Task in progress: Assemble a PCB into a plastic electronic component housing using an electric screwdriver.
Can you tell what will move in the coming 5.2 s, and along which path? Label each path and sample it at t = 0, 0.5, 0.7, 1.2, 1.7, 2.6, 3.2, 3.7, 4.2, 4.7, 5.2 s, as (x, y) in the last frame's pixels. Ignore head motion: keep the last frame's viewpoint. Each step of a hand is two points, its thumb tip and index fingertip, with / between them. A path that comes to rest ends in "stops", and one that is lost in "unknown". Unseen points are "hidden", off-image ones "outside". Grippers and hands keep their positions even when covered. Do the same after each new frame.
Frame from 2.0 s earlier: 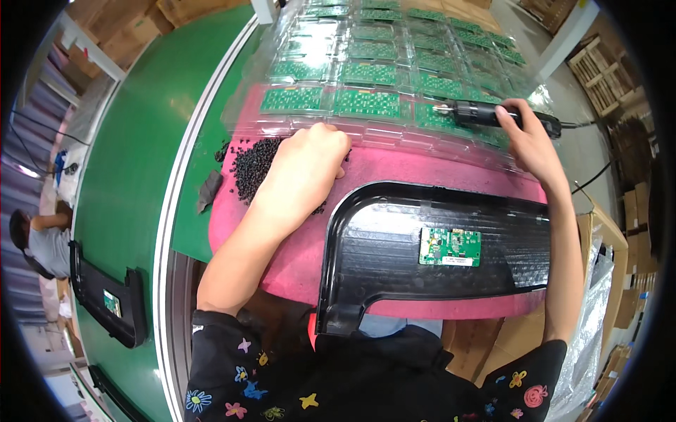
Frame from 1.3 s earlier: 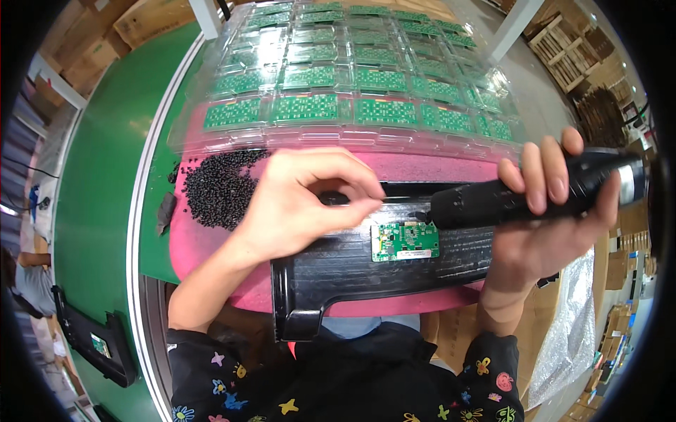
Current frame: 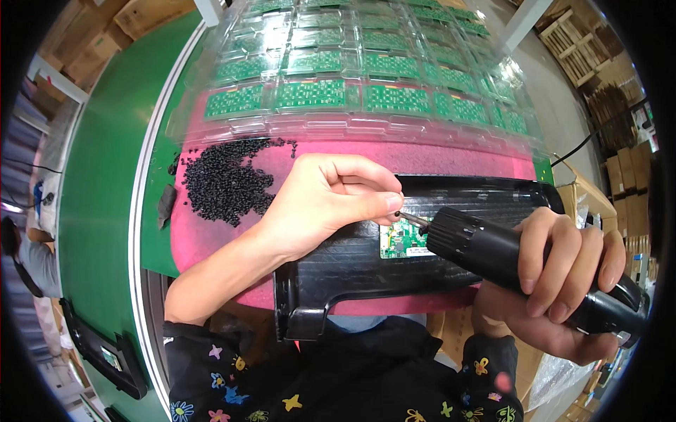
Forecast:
black electric screwdriver: (523, 266) (520, 269) (557, 248) (552, 211) (543, 202) (527, 287) (502, 222) (488, 199) (516, 254) (519, 256) (526, 254)
left hand: (393, 201)/(396, 188) (393, 202)/(396, 192) (396, 206)/(399, 189) (383, 243)/(392, 233) (359, 246)/(396, 234) (396, 248)/(407, 231) (376, 222)/(395, 201) (377, 216)/(387, 195) (399, 245)/(415, 219) (392, 237)/(410, 215) (391, 232)/(399, 220)
right hand: (595, 365)/(606, 277) (591, 368)/(606, 283) (631, 312)/(619, 228) (597, 222)/(543, 178) (581, 220)/(528, 176) (603, 361)/(607, 290) (561, 243)/(484, 182) (497, 216)/(443, 164) (631, 302)/(598, 227) (624, 325)/(599, 230) (616, 323)/(586, 222)

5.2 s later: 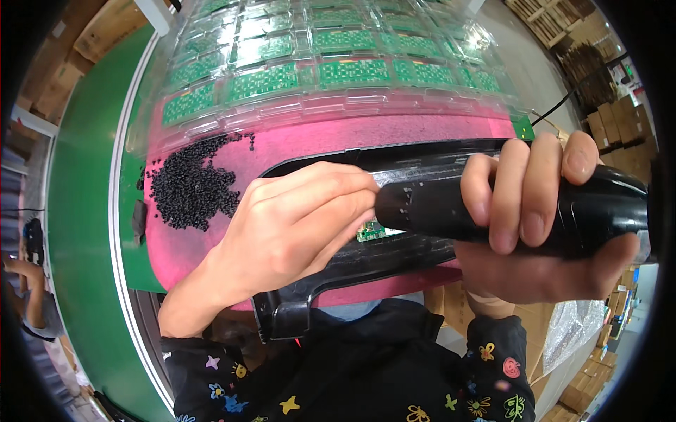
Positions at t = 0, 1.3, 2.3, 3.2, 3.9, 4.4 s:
black electric screwdriver: (512, 208) (532, 215) (509, 236) (491, 218) (490, 220) (481, 109)
black plastic housing: (375, 243) (375, 243) (375, 243) (375, 243) (375, 243) (377, 228)
green circuit board: (376, 228) (376, 228) (376, 228) (376, 228) (376, 228) (400, 215)
left hand: (358, 210)/(362, 194) (359, 212)/(367, 199) (362, 225)/(355, 206) (292, 135)/(271, 96) (350, 197)/(303, 104) (318, 157)/(327, 126)
right hand: (640, 280)/(582, 154) (609, 257)/(549, 175) (616, 349)/(607, 226) (553, 291)/(457, 194) (482, 353)/(415, 210) (538, 108)/(522, 100)

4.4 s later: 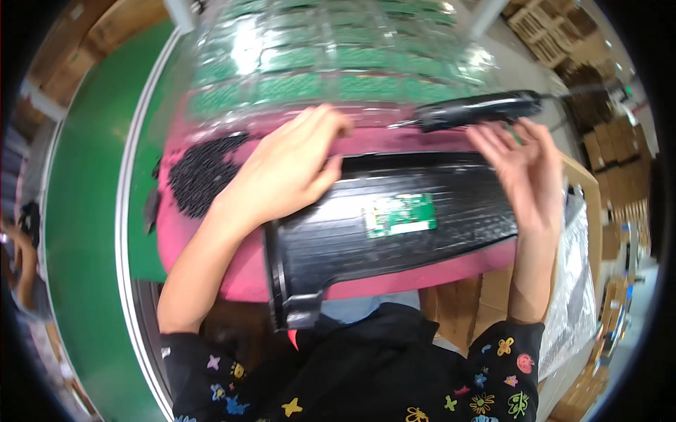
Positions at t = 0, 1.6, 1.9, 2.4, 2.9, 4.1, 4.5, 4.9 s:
black plastic housing: (380, 227) hidden hidden hidden hidden hidden (84, 327) (84, 327)
green circuit board: (401, 215) hidden hidden hidden hidden hidden hidden (90, 335)
black plastic housing: hidden (588, 271) (588, 271) (565, 262) (566, 264) (579, 260) (620, 221) (450, 228)
clear bubble wrap sheet: hidden (606, 261) (586, 264) stops
left hand: (331, 159)/(341, 131) (76, 241)/(65, 246) (76, 255)/(61, 259) (80, 256)/(66, 251) (135, 257)/(108, 243) (184, 269)/(163, 232) (205, 297)/(157, 251) (386, 195)/(383, 159)
right hand: (523, 119)/(510, 113) (632, 250)/(633, 255) (565, 251)/(560, 242) (555, 257)/(557, 263) (553, 261)/(550, 268) (594, 272)/(597, 266) (636, 246)/(636, 239) (500, 256)/(504, 230)

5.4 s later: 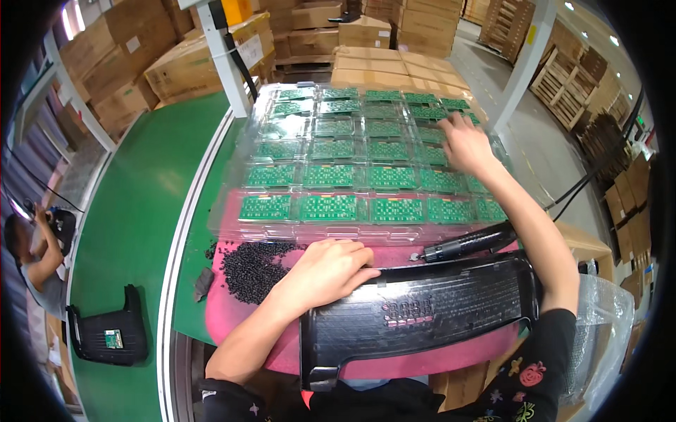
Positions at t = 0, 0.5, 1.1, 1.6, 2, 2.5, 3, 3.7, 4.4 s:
black electric screwdriver: (470, 244) (470, 244) (470, 244) (470, 244) (470, 244) (470, 244) (470, 244) (464, 213) (486, 271)
black plastic housing: (412, 313) (404, 315) (395, 322) stops
green circuit board: (455, 104) (449, 105) (408, 281) (418, 293) (403, 308) stops
left hand: (372, 271)/(361, 264) (365, 245)/(353, 247) (386, 277)/(398, 255) (383, 310)/(396, 270) (369, 328)/(375, 294) (369, 327)/(375, 294) (363, 309)/(365, 281) (299, 256)/(303, 247) (381, 283)/(381, 274)
right hand: (450, 145)/(444, 130) (446, 135)/(434, 106) (436, 290)/(452, 240) (439, 309)/(449, 273) (428, 322)/(429, 290) (428, 321)/(428, 290) (433, 319)/(436, 280) (484, 204)/(514, 175) (549, 267)/(529, 240)

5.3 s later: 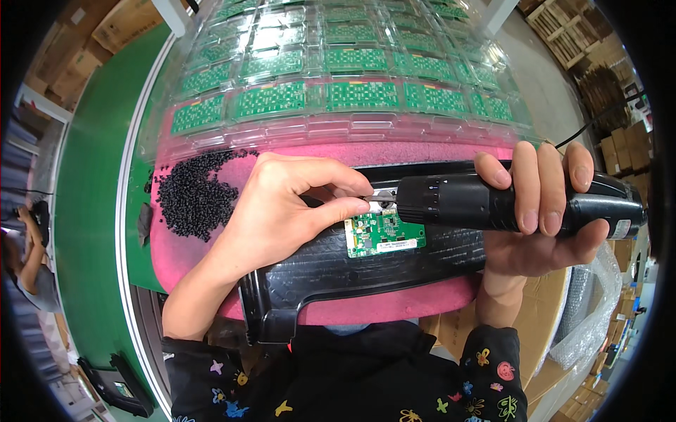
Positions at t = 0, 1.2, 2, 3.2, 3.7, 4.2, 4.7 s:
black electric screwdriver: (512, 204) (505, 222) (531, 192) (524, 233) (521, 231) (507, 228) (507, 215)
left hand: (362, 203)/(363, 189) (359, 214)/(360, 200) (352, 245)/(347, 232) (371, 224)/(366, 213) (364, 216)/(365, 205) (368, 227)/(381, 209) (347, 180)/(355, 173)
right hand: (605, 246)/(584, 184) (578, 281)/(559, 205) (537, 195)/(512, 157) unknown

